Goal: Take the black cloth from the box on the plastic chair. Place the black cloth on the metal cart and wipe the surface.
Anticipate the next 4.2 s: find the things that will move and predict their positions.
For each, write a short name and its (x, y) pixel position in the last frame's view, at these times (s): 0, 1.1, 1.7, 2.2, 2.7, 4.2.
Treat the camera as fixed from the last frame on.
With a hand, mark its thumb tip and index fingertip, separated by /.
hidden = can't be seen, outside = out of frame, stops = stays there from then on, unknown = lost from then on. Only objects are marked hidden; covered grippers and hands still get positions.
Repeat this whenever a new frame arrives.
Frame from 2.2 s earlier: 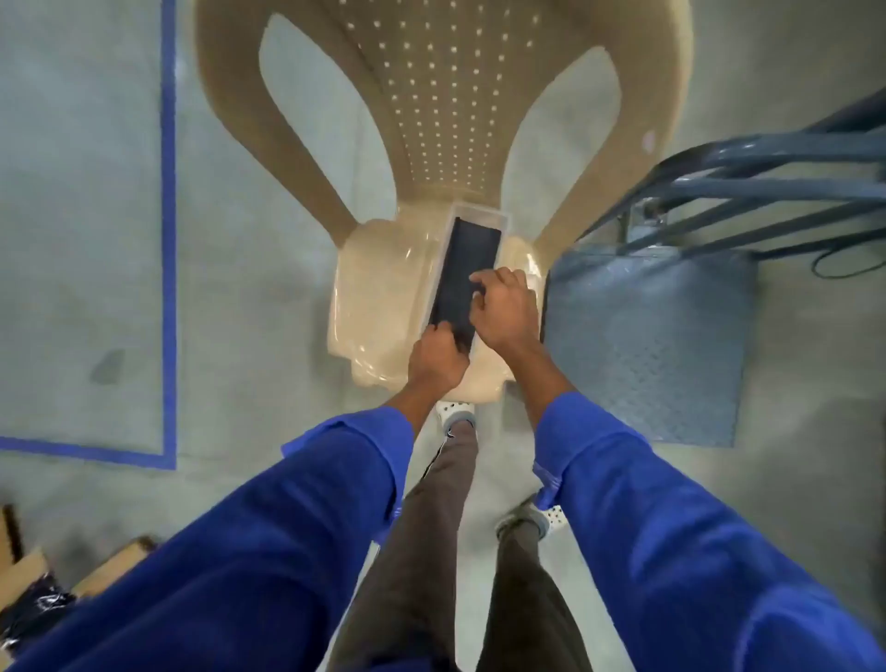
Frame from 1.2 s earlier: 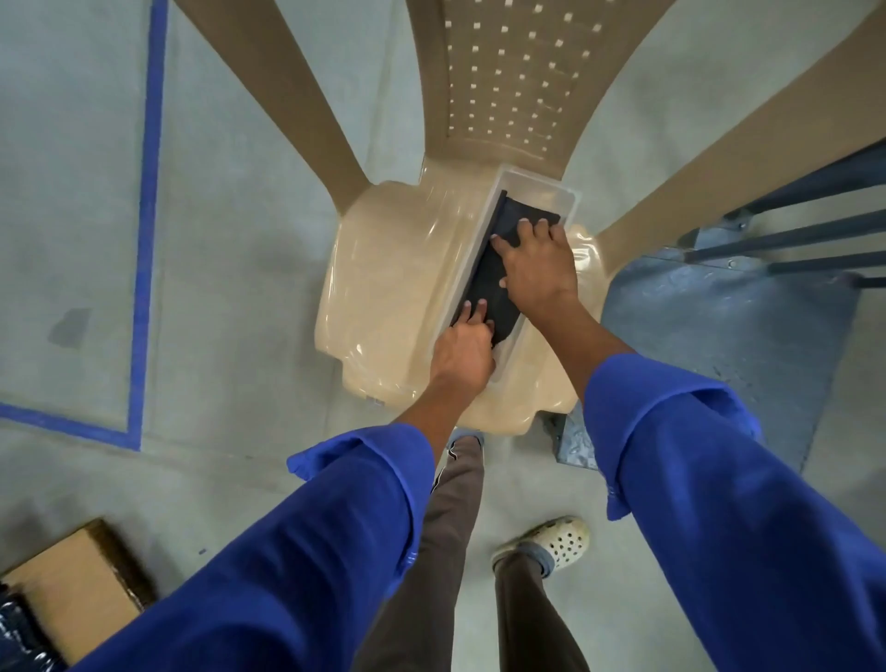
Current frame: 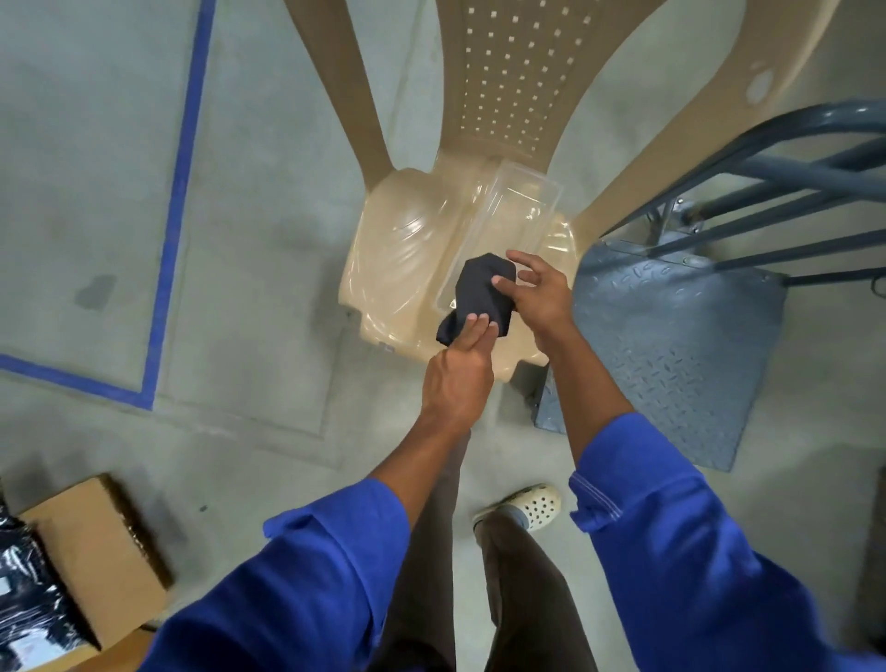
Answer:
folded black cloth: (480, 294) outside outside (820, 458) (671, 396) (687, 414)
left hand: (471, 366)/(489, 334) outside outside (787, 525)/(791, 520) (662, 446)/(663, 434) (642, 406)/(638, 380)
right hand: (493, 273)/(505, 248) outside outside (831, 456)/(866, 420) (685, 380)/(689, 361) (681, 406)/(699, 386)

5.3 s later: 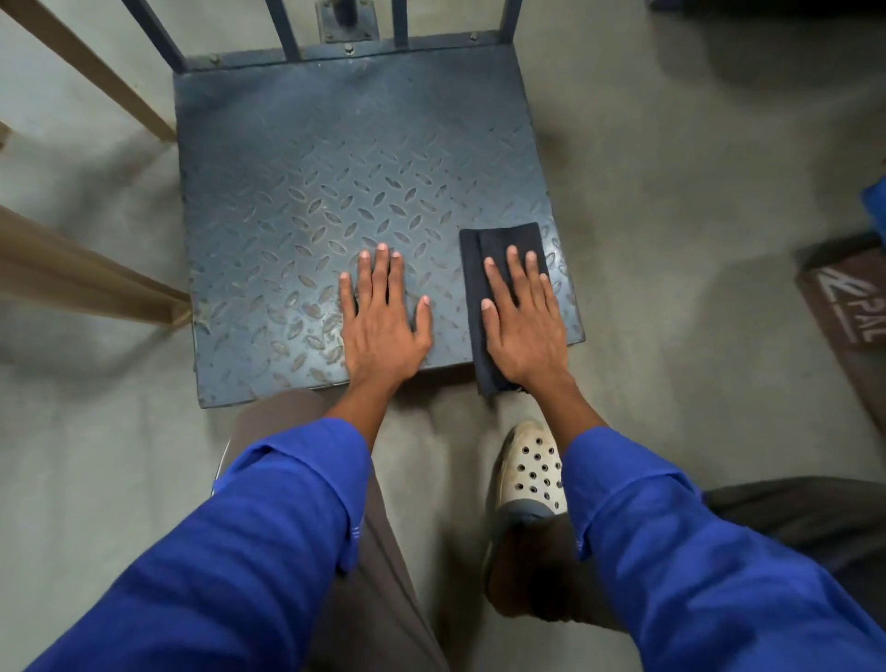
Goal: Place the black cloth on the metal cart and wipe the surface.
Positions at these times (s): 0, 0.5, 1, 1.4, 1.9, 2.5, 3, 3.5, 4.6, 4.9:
folded black cloth: (509, 306) (483, 252) (528, 264) (511, 312) (500, 282) (481, 244) (487, 194) (516, 188) (504, 188) (472, 140)
left hand: (420, 294)/(387, 249) (421, 291)/(390, 244) (420, 288)/(388, 245) (420, 288)/(389, 246) (421, 278)/(397, 232) (415, 251)/(405, 207) (401, 231)/(381, 186) (403, 216)/(381, 173) (406, 169)/(386, 131) (405, 152)/(387, 114)
right hand: (490, 297)/(498, 253) (460, 237)/(468, 196) (503, 243)/(536, 208) (490, 299)/(523, 263) (483, 269)/(504, 230) (465, 234)/(475, 194) (467, 177)/(486, 142) (498, 169)/(518, 136) (481, 170)/(493, 135) (446, 121)/(457, 87)

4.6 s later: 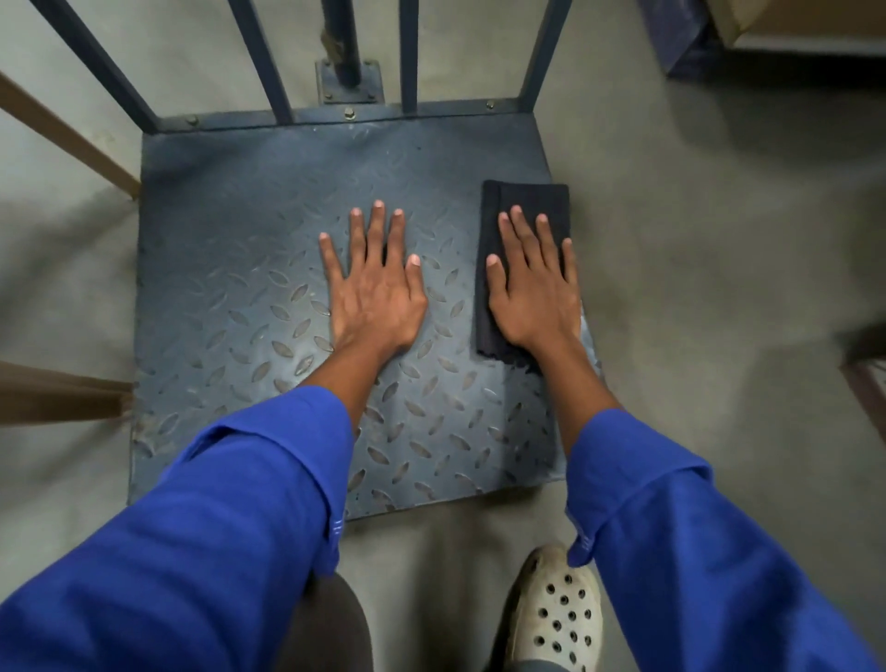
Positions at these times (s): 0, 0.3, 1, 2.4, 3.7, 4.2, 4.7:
folded black cloth: (525, 272) (487, 215) (462, 177) (507, 239) (559, 382) (540, 416) (513, 380)
left hand: (411, 249)/(388, 204) (409, 228)/(390, 184) (398, 199)/(379, 157) (400, 218)/(379, 174) (410, 389)/(393, 337) (351, 405)/(339, 346) (326, 398)/(303, 341)
right hand: (500, 252)/(512, 212) (459, 194)/(472, 156) (434, 157)/(442, 120) (484, 229)/(481, 188) (536, 374)/(542, 325) (510, 408)/(526, 357) (486, 375)/(499, 324)

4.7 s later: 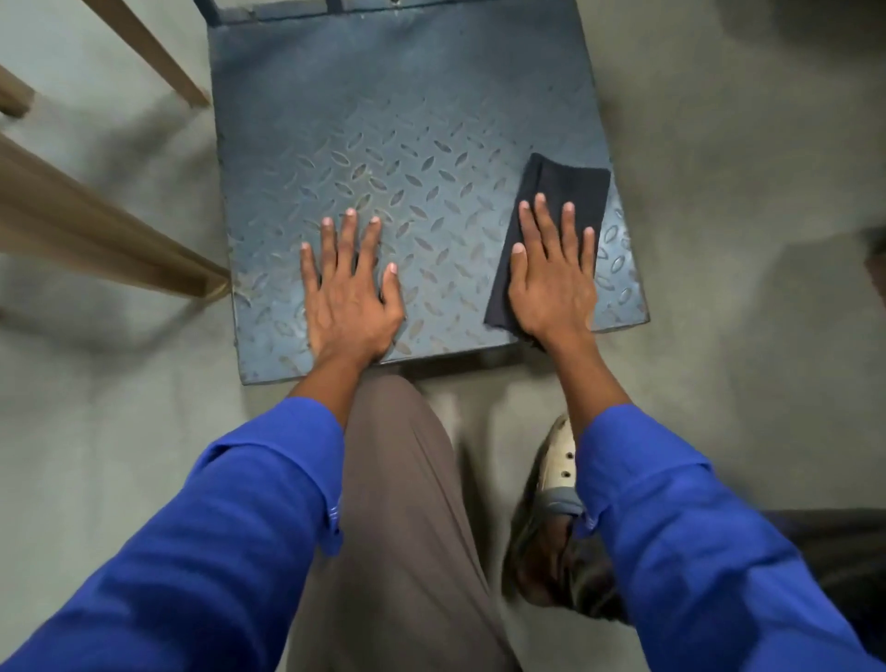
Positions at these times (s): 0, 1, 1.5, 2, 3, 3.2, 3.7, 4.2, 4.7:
folded black cloth: (550, 247) (502, 258) (477, 217) (464, 163) (515, 117) (463, 98) (475, 68) (505, 76) (492, 140)
left hand: (388, 261)/(366, 212) (396, 248)/(375, 200) (403, 222)/(386, 174) (397, 177)/(382, 131) (396, 126)/(383, 83) (392, 120)/(377, 75) stops
right hand: (527, 241)/(539, 196) (473, 257)/(466, 213) (449, 215)/(445, 174) (432, 159)/(431, 118) (483, 104)/(491, 66) (430, 93)/(431, 53) (441, 59)/(445, 21) (476, 65)/(481, 28) (464, 137)/(458, 97)

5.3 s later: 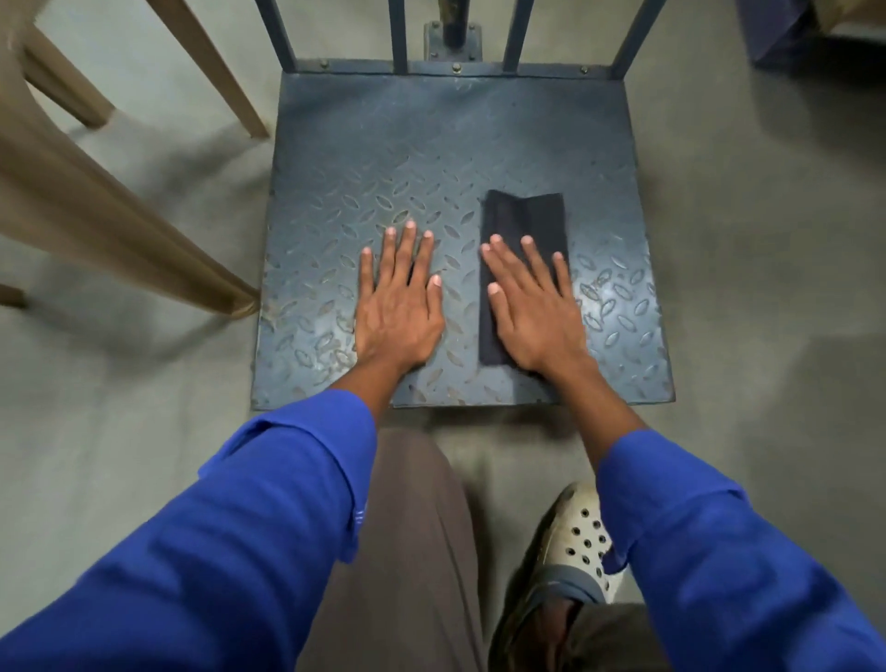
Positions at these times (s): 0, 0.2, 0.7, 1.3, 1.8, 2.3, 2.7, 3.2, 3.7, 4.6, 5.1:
folded black cloth: (526, 278) (540, 285) (513, 315) (552, 330) (618, 302) (586, 266) (531, 249) (555, 218) (582, 155) (438, 138) (413, 141)
left hand: (432, 270)/(419, 225) (434, 269)/(421, 223) (456, 317)/(437, 269) (456, 319)/(438, 271) (461, 300)/(445, 251) (460, 268)/(449, 222) (465, 239)/(456, 196) (468, 210)/(460, 168) (469, 203)/(458, 162) (405, 203)/(390, 168) (344, 194)/(321, 155)
right hand: (500, 281)/(498, 238) (509, 281)/(519, 238) (485, 322)/(477, 279) (519, 330)/(529, 284) (603, 277)/(623, 243) (532, 266)/(569, 223) (499, 249)/(509, 209) (525, 216)/(525, 179) (548, 145)/(560, 116) (402, 135)/(413, 99) (383, 135)/(389, 100)

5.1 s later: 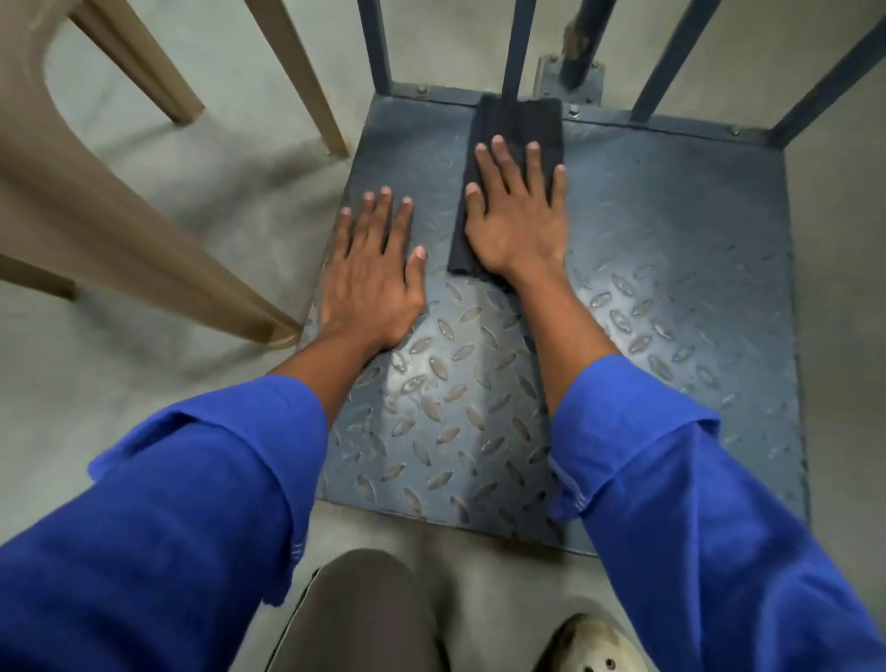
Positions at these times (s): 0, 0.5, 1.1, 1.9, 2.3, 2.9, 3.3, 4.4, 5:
folded black cloth: (508, 188) (531, 183) (515, 234) (563, 231) (584, 298) (555, 328) (524, 375) (507, 447) (551, 384)
left hand: (417, 241)/(399, 191) (448, 217)/(439, 165) (448, 215)/(440, 164) (446, 212)/(441, 164) (426, 290)/(419, 235) (424, 307)/(419, 249) (421, 317)/(416, 261) (409, 376)/(400, 315) (410, 372)/(406, 309)
right hand: (474, 178)/(489, 138) (496, 171)/(503, 133) (481, 227)/(483, 186) (524, 217)/(543, 177) (545, 286)/(561, 242) (517, 318)/(532, 270) (483, 372)/(492, 319) (463, 449)/(463, 393) (500, 364)/(524, 316)

